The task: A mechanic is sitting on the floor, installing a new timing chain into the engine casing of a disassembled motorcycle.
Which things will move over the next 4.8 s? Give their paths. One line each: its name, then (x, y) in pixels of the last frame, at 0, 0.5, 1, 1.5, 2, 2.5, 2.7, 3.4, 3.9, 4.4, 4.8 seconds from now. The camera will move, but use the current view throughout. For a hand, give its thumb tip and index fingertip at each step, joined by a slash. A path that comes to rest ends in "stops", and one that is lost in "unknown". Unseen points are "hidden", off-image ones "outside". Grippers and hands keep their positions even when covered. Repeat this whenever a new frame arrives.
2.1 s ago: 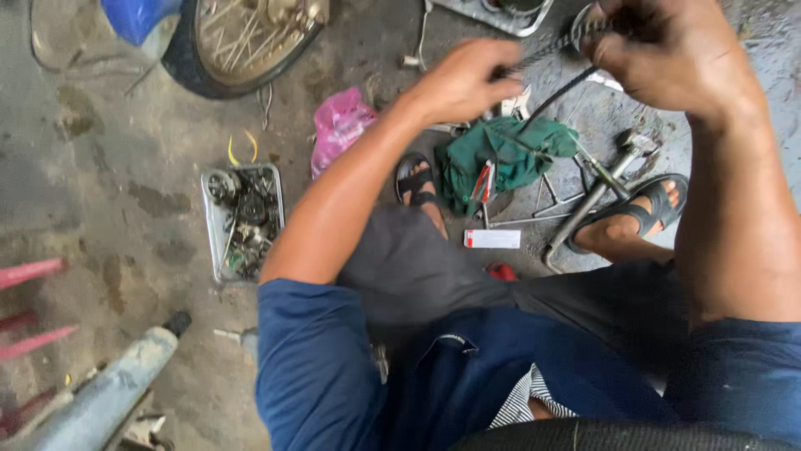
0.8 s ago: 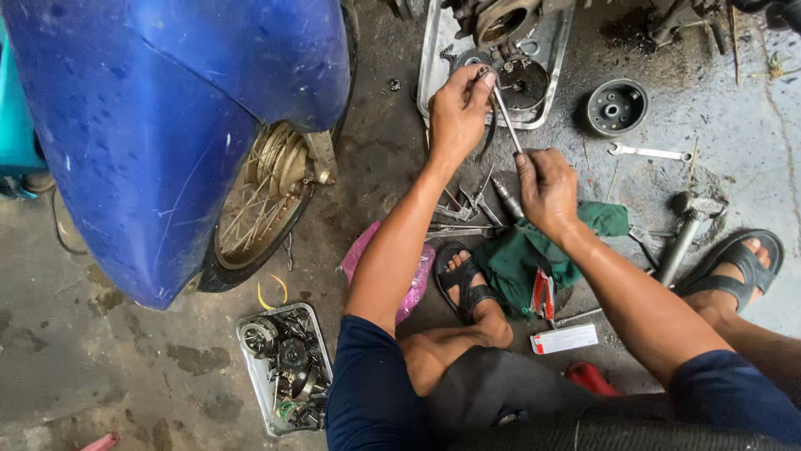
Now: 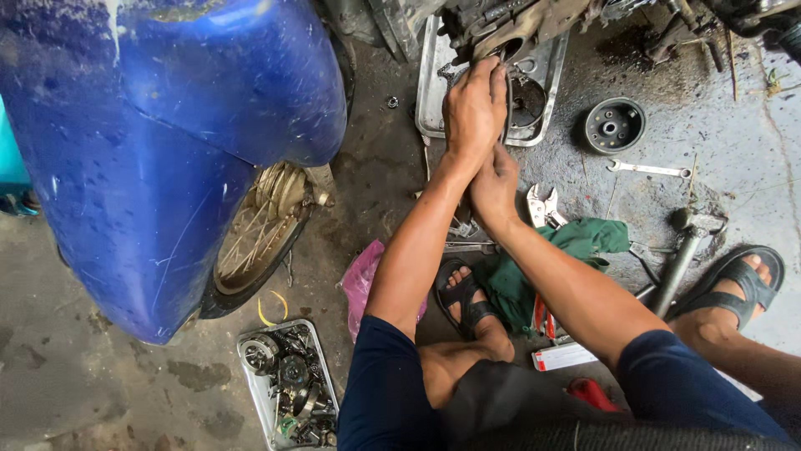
timing chain: (503, 63) (510, 55) (507, 80) (507, 71) (486, 74) (472, 79) (475, 73) (484, 72) (461, 89) (486, 78) (486, 65)
slim dark-handled screwdriver: (504, 125) (511, 112) (488, 91) (472, 109) (432, 148) (394, 190) (393, 176) (374, 190) stops
left hand: (502, 73)/(498, 60) (505, 62)/(502, 48) (463, 139)/(449, 119) (449, 159)/(445, 146) (404, 194)/(403, 178) (387, 211)/(384, 200) (422, 200)/(397, 181) (493, 106)/(475, 74) (470, 97)/(467, 84) (476, 96)/(480, 78) (477, 91)/(479, 69)
right hand: (483, 149)/(474, 164) (499, 142)/(493, 162) (475, 98)/(454, 112) (494, 70)/(534, 52) (501, 60)/(499, 82) (497, 55)/(490, 66) (501, 49)/(499, 52) (498, 58)/(498, 63) (491, 84)/(485, 68) (504, 78)/(500, 66) (492, 76)/(499, 68)

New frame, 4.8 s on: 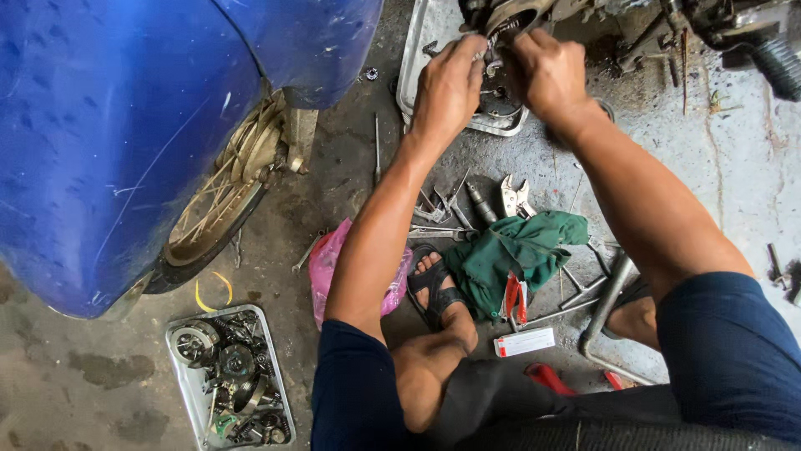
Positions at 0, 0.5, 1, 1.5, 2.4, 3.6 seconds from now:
timing chain: (496, 38) (479, 51) (483, 49) (480, 56) (488, 46) (493, 42)
left hand: (484, 63)/(490, 39) (448, 87)/(448, 72) (491, 65)/(485, 49) (487, 71)/(488, 49) (479, 67)/(482, 48) (488, 58)/(488, 42)
right hand: (499, 51)/(507, 44) (504, 55)/(521, 21) (500, 58)/(503, 38) (499, 53)/(512, 55) (523, 68)/(524, 29) (518, 71)/(516, 26)

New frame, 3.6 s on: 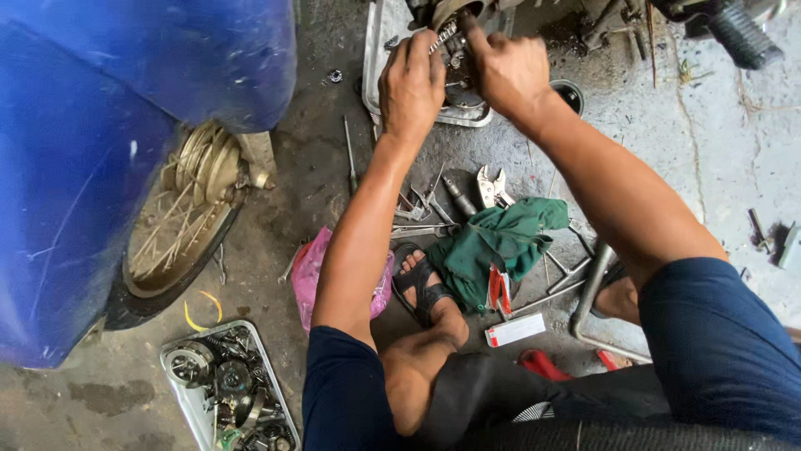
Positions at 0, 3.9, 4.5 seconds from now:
large green-handled screwdriver: hidden (486, 225) (543, 157)
right hand: (474, 63)/(465, 17) (476, 247)/(480, 237) (532, 180)/(539, 175)

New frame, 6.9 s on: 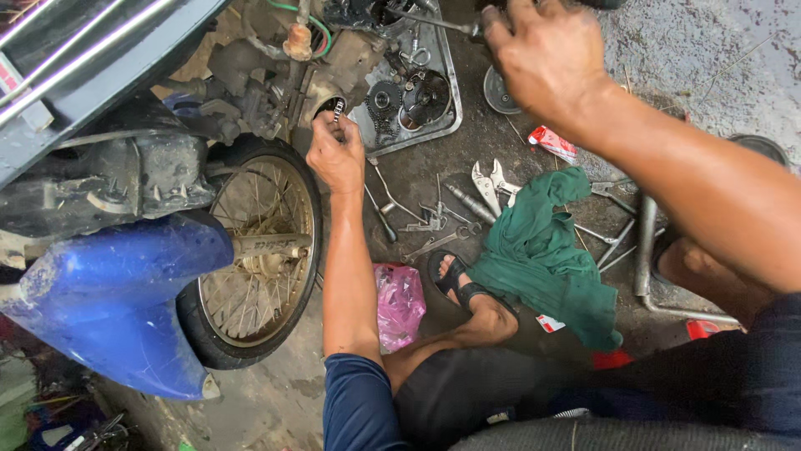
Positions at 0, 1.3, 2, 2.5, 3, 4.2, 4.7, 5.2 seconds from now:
large green-handled screwdriver: (457, 26) (443, 63) (461, 58) hidden hidden (430, 0) (461, 28) (445, 53)
right hand: (511, 47)/(492, 13) (465, 97)/(489, 77) (493, 82)/(501, 56) unknown

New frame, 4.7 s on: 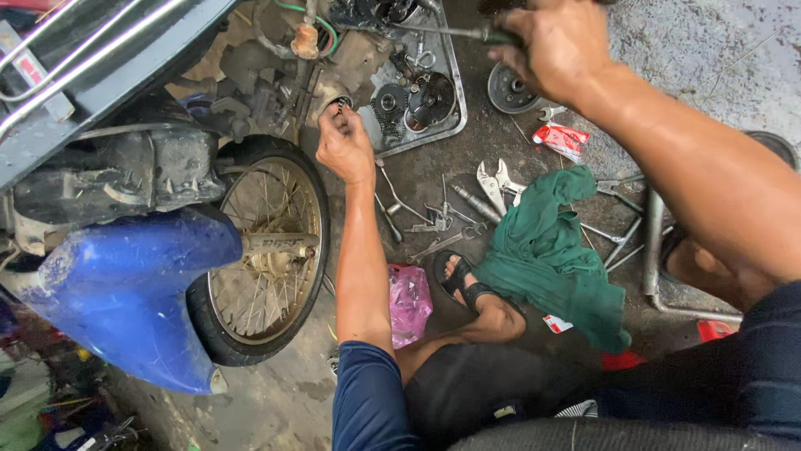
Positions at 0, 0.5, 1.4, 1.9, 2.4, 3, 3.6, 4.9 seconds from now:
large green-handled screwdriver: (466, 33) (450, 57) (441, 88) (440, 96) (443, 94) (464, 89) (469, 97) (564, 148)
left hand: (345, 116)/(337, 114) (346, 115)/(337, 114) (344, 131)/(340, 132) (345, 119)/(337, 117) (344, 117)/(338, 116) stops
right hand: (484, 54)/(492, 30) (464, 84)/(488, 89) (440, 121)/(434, 144) (427, 147)/(417, 166) (430, 143)/(422, 162) (456, 142)/(447, 161) (452, 149)/(445, 166) unknown

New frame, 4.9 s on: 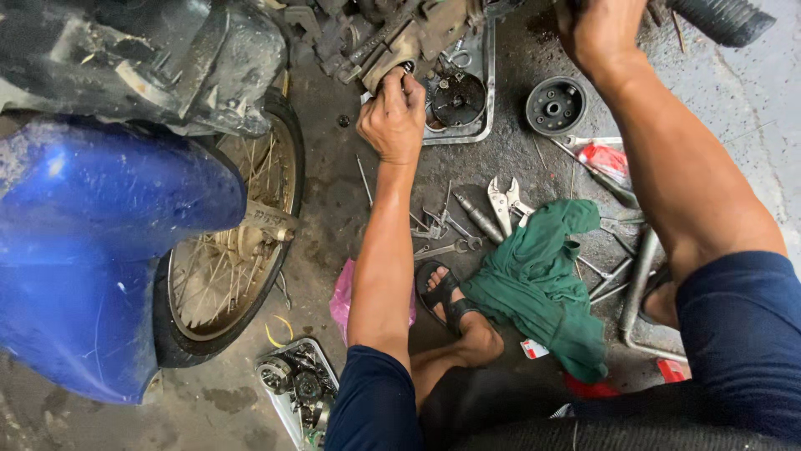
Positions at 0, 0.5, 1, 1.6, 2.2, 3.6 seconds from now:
timing chain: (407, 68) (405, 65) (401, 66) (387, 88) (378, 100) (402, 69)
left hand: (401, 78)/(401, 74) (400, 80)/(400, 76) (394, 86)/(397, 81) (383, 106)/(379, 101) (379, 104)/(368, 95) (392, 76)/(356, 82)

